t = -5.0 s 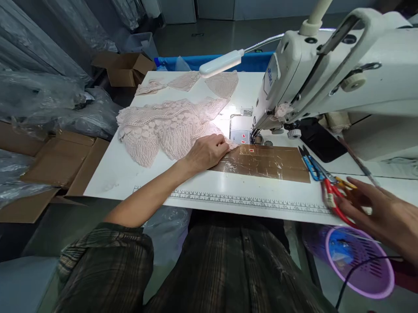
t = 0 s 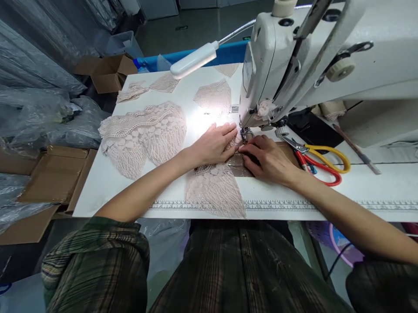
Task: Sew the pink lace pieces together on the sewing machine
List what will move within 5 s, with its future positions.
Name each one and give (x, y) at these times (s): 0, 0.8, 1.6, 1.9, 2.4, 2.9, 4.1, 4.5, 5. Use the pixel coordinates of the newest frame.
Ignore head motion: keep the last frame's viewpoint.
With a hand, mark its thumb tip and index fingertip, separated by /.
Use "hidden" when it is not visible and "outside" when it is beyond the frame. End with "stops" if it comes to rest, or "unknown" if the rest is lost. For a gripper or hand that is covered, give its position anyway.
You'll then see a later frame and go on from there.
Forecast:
pink lace piece: (216, 190) (216, 190) (216, 190) (216, 190) (216, 190) (216, 190) (228, 176) (225, 178) (224, 188)
pink lace piece: (221, 130) (221, 127) (217, 122) (216, 121) (216, 119) (215, 116) (220, 121) stops
left hand: (238, 148)/(241, 137) (236, 145)/(238, 136) (236, 139)/(239, 134) (236, 137)/(239, 134) (236, 136)/(239, 131) (232, 130)/(237, 122) (241, 146)/(238, 143) (236, 153)/(237, 154) (243, 162)/(239, 158)
right hand: (244, 158)/(240, 154) (247, 160)/(238, 154) (247, 156)/(238, 145) (246, 156)/(240, 144) (248, 157)/(241, 146) (248, 157)/(241, 146) (255, 155)/(246, 154) (255, 154)/(247, 153) (254, 155)/(246, 148)

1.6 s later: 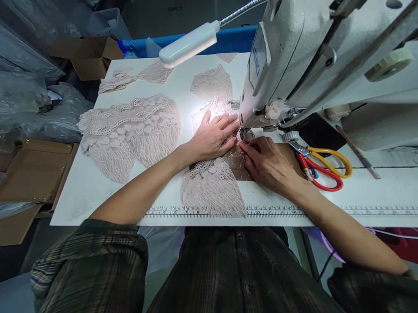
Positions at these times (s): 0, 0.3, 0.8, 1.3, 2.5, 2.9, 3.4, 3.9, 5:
pink lace piece: (213, 188) (213, 188) (213, 188) (213, 188) (227, 184) (223, 185) (223, 197) (227, 195) (223, 192)
left hand: (235, 139)/(238, 133) (235, 137)/(238, 133) (235, 136)/(238, 130) (231, 129)/(236, 120) (241, 148)/(237, 144) (236, 155)/(236, 156) (243, 165)/(239, 161) (246, 167)/(240, 154) (244, 170)/(241, 154)
right hand: (247, 158)/(237, 146) (245, 158)/(239, 145) (248, 159)/(240, 147) (247, 159)/(240, 147) (256, 157)/(246, 155) (255, 156)/(247, 154) (255, 158)/(246, 149) (247, 169)/(245, 168) (246, 169)/(248, 170)

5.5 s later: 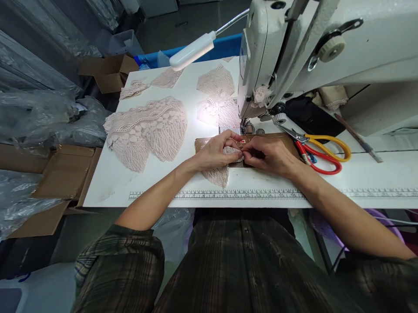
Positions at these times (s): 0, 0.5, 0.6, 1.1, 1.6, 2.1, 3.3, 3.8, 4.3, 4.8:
pink lace piece: (221, 170) (220, 172) (221, 172) (223, 175) (223, 173) (238, 173) (228, 169) (234, 180) (227, 172) (232, 171)
left hand: (241, 157)/(240, 144) (243, 162)/(241, 145) (243, 161)/(240, 145) (245, 165)/(244, 147) (239, 158)/(234, 166) (244, 165)/(242, 169) (220, 163)/(222, 163) (232, 169)/(224, 176) (216, 159)/(212, 164) (233, 164)/(236, 147)
right hand: (246, 156)/(245, 157) (249, 150)/(252, 150) (247, 152)/(248, 150) (245, 152)/(246, 151) (251, 158)/(257, 159) (254, 164)/(260, 165) (253, 169)/(253, 170) (246, 168)/(244, 175) (245, 165)/(247, 171) (246, 158)/(243, 163)

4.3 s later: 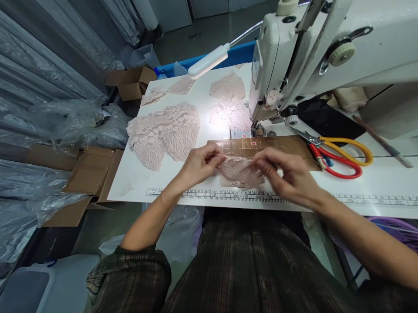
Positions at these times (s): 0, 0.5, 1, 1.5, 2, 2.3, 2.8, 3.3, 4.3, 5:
pink lace piece: (239, 171) (243, 171) (245, 171) (234, 159) (258, 181) (245, 176) (243, 175) (240, 145) (229, 142) (227, 143)
left hand: (227, 159)/(223, 164) (244, 165)/(247, 148) (250, 170)/(238, 170) (235, 155)/(225, 159) (262, 173)/(267, 159) (243, 154)/(239, 149) (243, 160)/(242, 147) (231, 128)/(238, 123) (263, 168)/(260, 160) (253, 155)/(252, 160)
right hand: (257, 165)/(258, 171) (258, 158)/(254, 163) (274, 155)/(271, 160) (315, 139)/(317, 139) (281, 158)/(278, 159) (270, 164)/(267, 160) (249, 156)/(255, 162) (264, 137)/(265, 147) (320, 129)/(314, 136) (286, 150)/(283, 159)

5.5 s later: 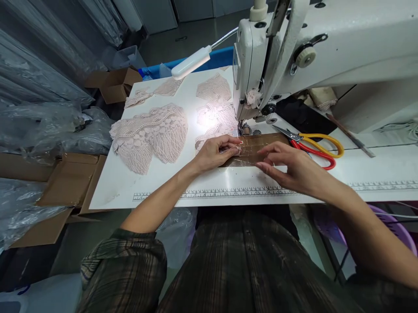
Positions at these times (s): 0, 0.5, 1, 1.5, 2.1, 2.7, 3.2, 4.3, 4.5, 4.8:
red and yellow scissors: (312, 147) (312, 147) (312, 147) (312, 147) (310, 147) (293, 171) (280, 171) (280, 173) stops
pink lace piece: (216, 139) (218, 141) (223, 146) (221, 146) (228, 148) stops
left hand: (240, 151)/(241, 146) (241, 147)/(236, 156) (239, 153)/(240, 146) (242, 156)/(238, 161) (245, 158)/(239, 164) (244, 160)/(238, 165) (242, 159)/(237, 166) (244, 161)/(237, 168) stops
right hand: (257, 169)/(260, 174) (241, 150)/(236, 150) (243, 152)/(240, 150) (239, 152)/(242, 155) (313, 157)/(314, 147) (277, 169)/(280, 157) (266, 171)/(271, 164) (265, 174)/(274, 166) stops

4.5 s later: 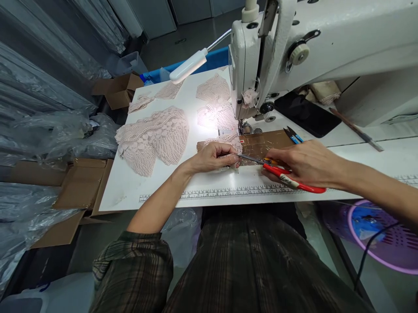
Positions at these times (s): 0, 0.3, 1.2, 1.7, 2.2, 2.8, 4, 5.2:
red and yellow scissors: (282, 171) (283, 172) (334, 155) stops
blue thread snips: (294, 136) (294, 136) (294, 136) (294, 136) (294, 136) (294, 136) (251, 150) (241, 151)
left hand: (244, 161)/(238, 167) (245, 160)/(240, 166) (242, 156)/(237, 157) (230, 148)/(233, 150) (233, 151)/(235, 152) (230, 148)/(234, 145) (233, 144)/(234, 134) (239, 154)/(234, 129)
right hand: (264, 173)/(274, 167) (266, 170)/(276, 168) (242, 165)/(239, 149) (237, 157)/(237, 158) (234, 157)/(240, 159) (263, 147)/(262, 142) (234, 157)/(239, 160) (243, 152)/(245, 162)

